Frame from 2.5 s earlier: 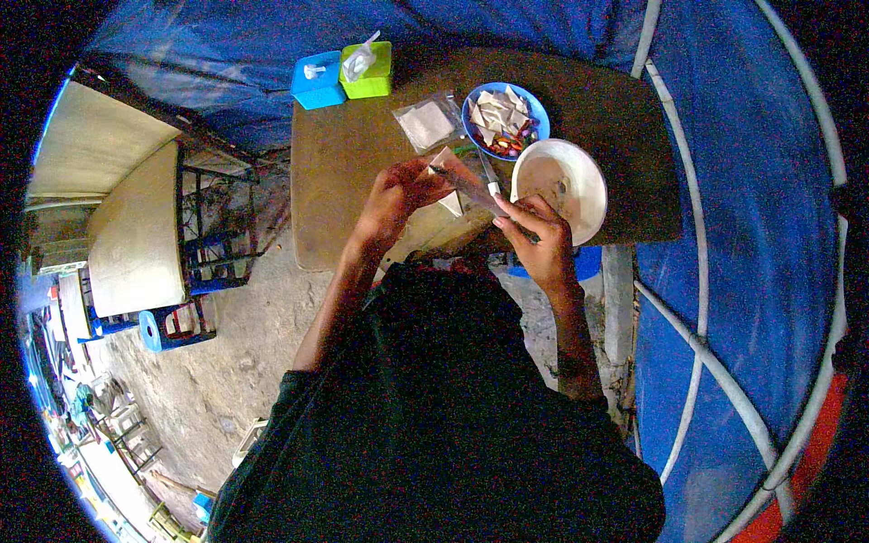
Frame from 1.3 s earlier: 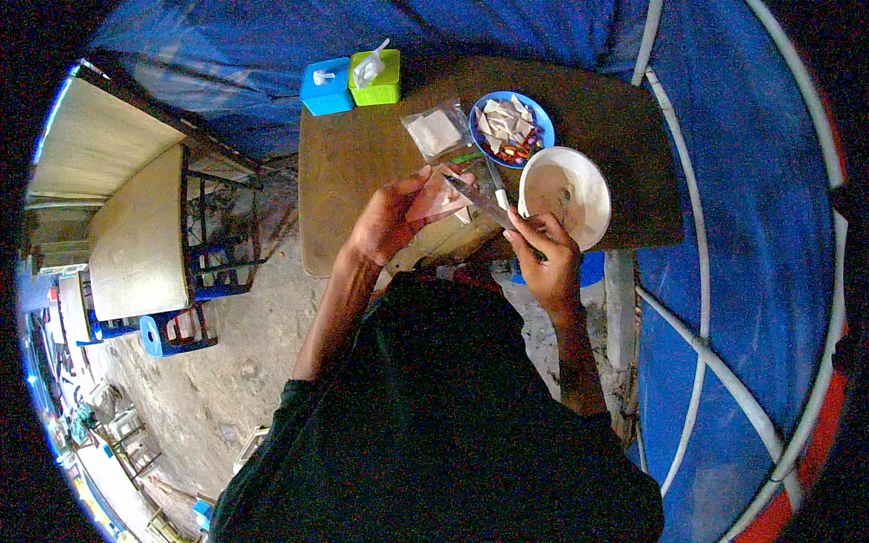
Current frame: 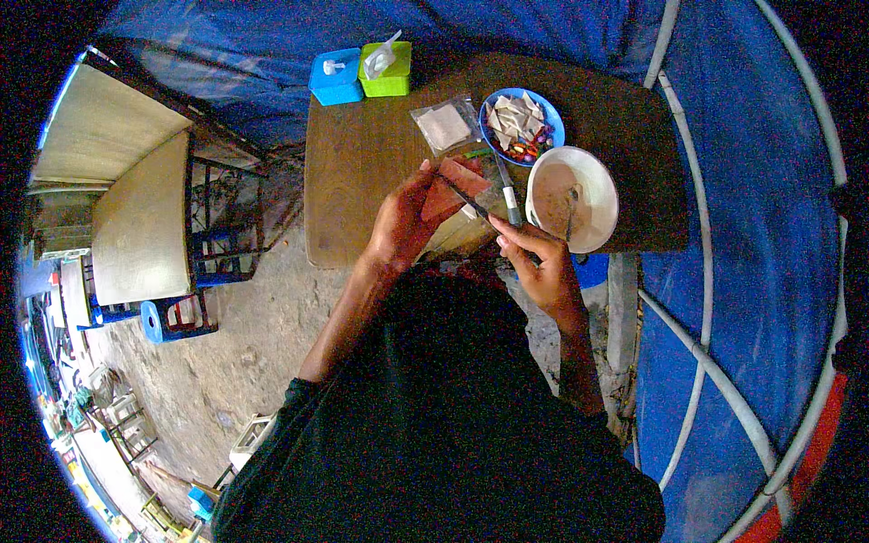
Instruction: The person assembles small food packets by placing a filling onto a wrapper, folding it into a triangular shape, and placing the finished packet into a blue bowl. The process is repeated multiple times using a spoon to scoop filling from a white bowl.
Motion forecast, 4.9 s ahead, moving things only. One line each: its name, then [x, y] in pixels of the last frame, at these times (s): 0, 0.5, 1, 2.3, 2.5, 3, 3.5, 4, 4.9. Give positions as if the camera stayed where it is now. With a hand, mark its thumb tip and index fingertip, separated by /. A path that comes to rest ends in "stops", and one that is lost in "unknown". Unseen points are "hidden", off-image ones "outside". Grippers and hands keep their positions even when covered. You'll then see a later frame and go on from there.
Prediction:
knife with pale green handle: [492, 220] [480, 230] [469, 237] [500, 242] [503, 233] [519, 189] [512, 158] [493, 179] [503, 182]
triangular dough wrapper: [451, 190] [448, 194] [443, 195] [457, 185] [457, 187] [453, 192] [466, 203] [445, 186] [453, 205]
left hand: [430, 160]/[465, 158] [431, 157]/[466, 146] [391, 148]/[448, 134] [440, 156]/[463, 146] [436, 155]/[468, 143] [433, 162]/[453, 133] [452, 198]/[468, 194] [437, 181]/[447, 178] [433, 188]/[456, 181]
right hand: [505, 243]/[495, 217] [496, 255]/[483, 231] [485, 263]/[473, 241] [507, 238]/[490, 223] [509, 234]/[496, 218] [504, 215]/[508, 207] [497, 178]/[497, 174] [468, 199]/[470, 197] [482, 190]/[477, 184]

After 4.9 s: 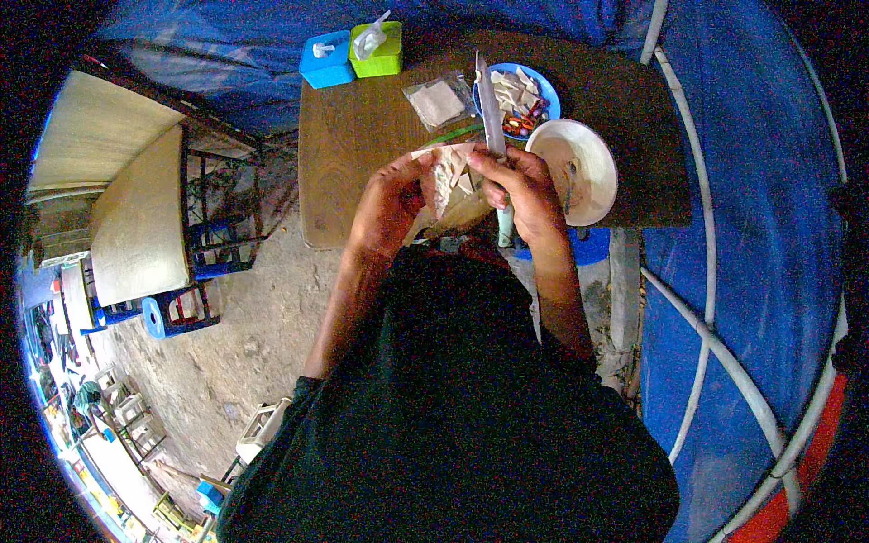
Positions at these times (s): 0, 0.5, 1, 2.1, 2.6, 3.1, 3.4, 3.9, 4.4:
knife with pale green handle: [496, 149] [485, 190] [499, 199] [485, 160] stops
triangular dough wrapper: [445, 175] [416, 199] [405, 212] [396, 194] [418, 165] [413, 163] [409, 160] [415, 160] [445, 167]
left hand: [424, 158]/[448, 152] [405, 171]/[435, 167] [398, 187]/[424, 186] [376, 183]/[385, 175] [405, 185]/[421, 179] [415, 189]/[417, 167] [408, 185]/[412, 164] [405, 181]/[412, 169] [415, 200]/[423, 176]
right hand: [474, 158]/[470, 153] [497, 203]/[484, 176] [510, 207]/[495, 183] [455, 175]/[464, 162] [450, 159]/[439, 154] [424, 176]/[423, 164] [417, 184]/[413, 169] [434, 182]/[436, 162] [449, 175]/[441, 169]

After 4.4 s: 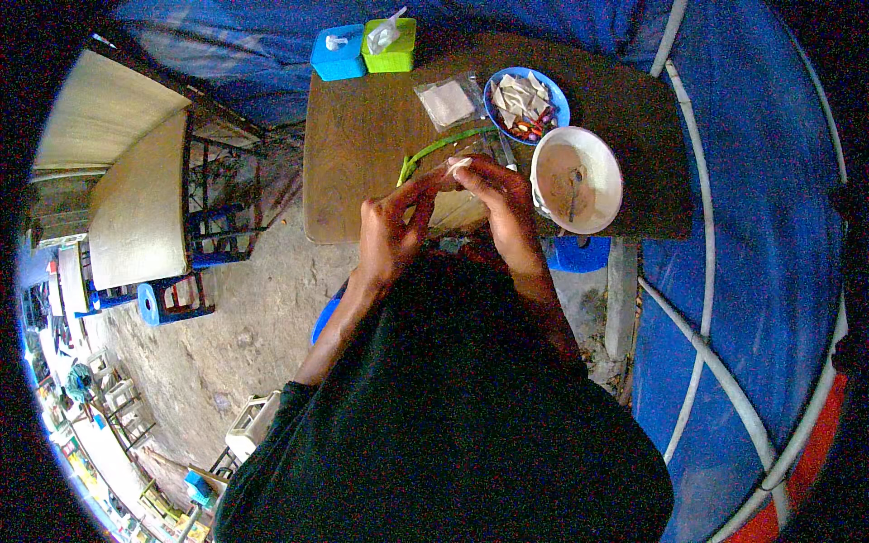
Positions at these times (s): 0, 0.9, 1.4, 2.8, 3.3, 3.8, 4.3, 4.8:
knife with pale green handle: [492, 162] [492, 162] [492, 162] [492, 162] [502, 210] [586, 228] [587, 197] [582, 203]
triangular dough wrapper: [458, 167] [461, 172] [506, 165] hidden hidden hidden hidden hidden
triangular dough wrapper: [467, 174] [467, 174] [467, 174] [467, 174] [467, 174] [470, 168] [495, 181] [529, 163]
left hand: [425, 198]/[435, 174] [456, 188]/[451, 176] [475, 175]/[478, 160] [435, 173]/[428, 176] [470, 175]/[460, 150] [462, 181]/[457, 160] [459, 191]/[464, 178] [520, 178]/[497, 167]
right hand: [462, 174]/[453, 168] [477, 174]/[461, 175] [512, 174]/[504, 172] [481, 178]/[486, 158] [504, 235]/[508, 229] [584, 246]/[589, 243] [588, 204]/[587, 193] [585, 212]/[579, 204]

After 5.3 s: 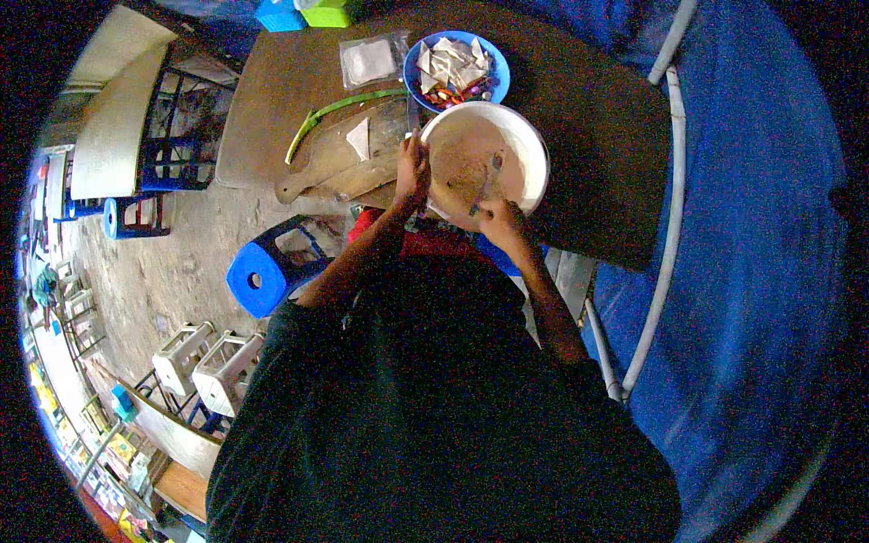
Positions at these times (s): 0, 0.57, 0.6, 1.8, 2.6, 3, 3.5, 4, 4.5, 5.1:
knife with pale green handle: [478, 205] [493, 199] [495, 200] [480, 190] [401, 128] [332, 122] [480, 205] [476, 209] [475, 202] [494, 197]
triangular dough wrapper: [413, 141] [409, 137] [408, 136] [413, 146] [387, 107] [334, 91] [316, 105] [413, 157] [411, 153] [378, 131]
left hand: [423, 148]/[417, 130] [391, 138]/[389, 127] [389, 139]/[389, 129] [402, 141]/[410, 135] [371, 108]/[391, 106] [329, 100]/[345, 93] [305, 120]/[321, 112] [426, 159]/[423, 156] [422, 167]/[418, 155] [365, 144]/[369, 127]
right hand: [483, 209]/[482, 205] [506, 207]/[500, 193] [505, 207]/[500, 193] [474, 198]/[476, 206] [438, 176]/[435, 158] [409, 171]/[406, 151] [490, 214]/[494, 215] [486, 213]/[488, 216] [475, 207]/[479, 211] [497, 200]/[493, 204]

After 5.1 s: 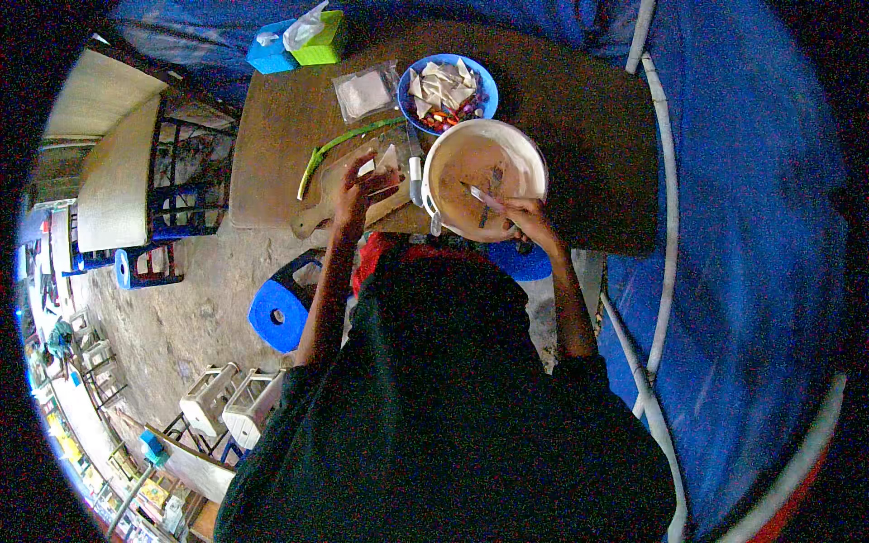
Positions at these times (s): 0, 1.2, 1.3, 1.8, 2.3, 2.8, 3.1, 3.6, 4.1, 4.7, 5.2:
knife with pale green handle: [501, 208] [491, 196] [486, 188] [460, 168] [390, 135] [364, 136] [424, 157] [491, 221] [488, 223] [478, 206] [483, 208]
triangular dough wrapper: [386, 160] [408, 166] [408, 169] [377, 179] [344, 163] [331, 176] [348, 180] [420, 164] [428, 166] [387, 149] [361, 148]
left hand: [374, 174]/[375, 157] [399, 168]/[406, 159] [395, 166]/[407, 160] [363, 177]/[384, 167] [329, 156]/[340, 142] [308, 170]/[324, 162] [327, 179]/[345, 169] [396, 178]/[421, 163] [419, 178]/[429, 172] [376, 159]/[383, 144] [365, 159]/[375, 156]
right hand: [503, 210]/[500, 214] [496, 196]/[489, 189] [495, 195]/[489, 186] [475, 181]/[465, 165] [371, 160]/[381, 143] [335, 154]/[342, 167] [420, 176]/[426, 171] [493, 225]/[496, 226] [488, 225]/[496, 225] [485, 210]/[479, 205] [478, 212]/[485, 211]

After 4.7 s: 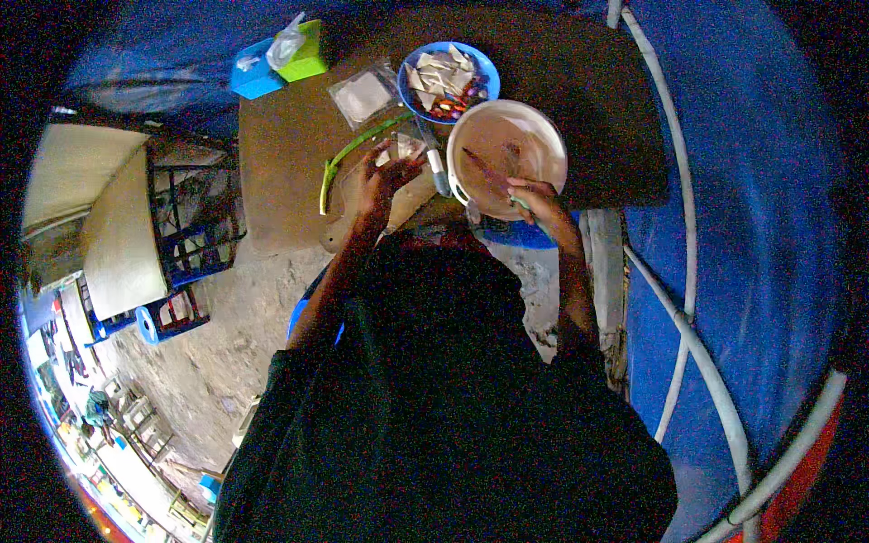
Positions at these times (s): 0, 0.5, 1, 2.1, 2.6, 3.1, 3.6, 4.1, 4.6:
knife with pale green handle: [505, 187] [506, 187] [502, 181] [476, 153] [407, 139] [525, 161] [508, 183] [501, 185] [513, 179]
triangular dough wrapper: [405, 148] [378, 153] [384, 154] [362, 113] [309, 110] [313, 103] [373, 119] [377, 131] [385, 148]
left hand: [397, 160]/[399, 144] [386, 162]/[393, 157] [383, 166]/[393, 157] [371, 127]/[374, 114] [327, 117]/[326, 99] [323, 116]/[309, 94] [363, 129]/[361, 108] [340, 143]/[371, 122] [377, 151]/[372, 128]
right hand: [513, 190]/[505, 185] [503, 192]/[508, 189] [497, 185]/[498, 182] [488, 166]/[478, 148] [441, 169]/[415, 142] [524, 174]/[523, 160] [511, 190]/[509, 182] [502, 193]/[496, 185] [519, 183]/[510, 176]

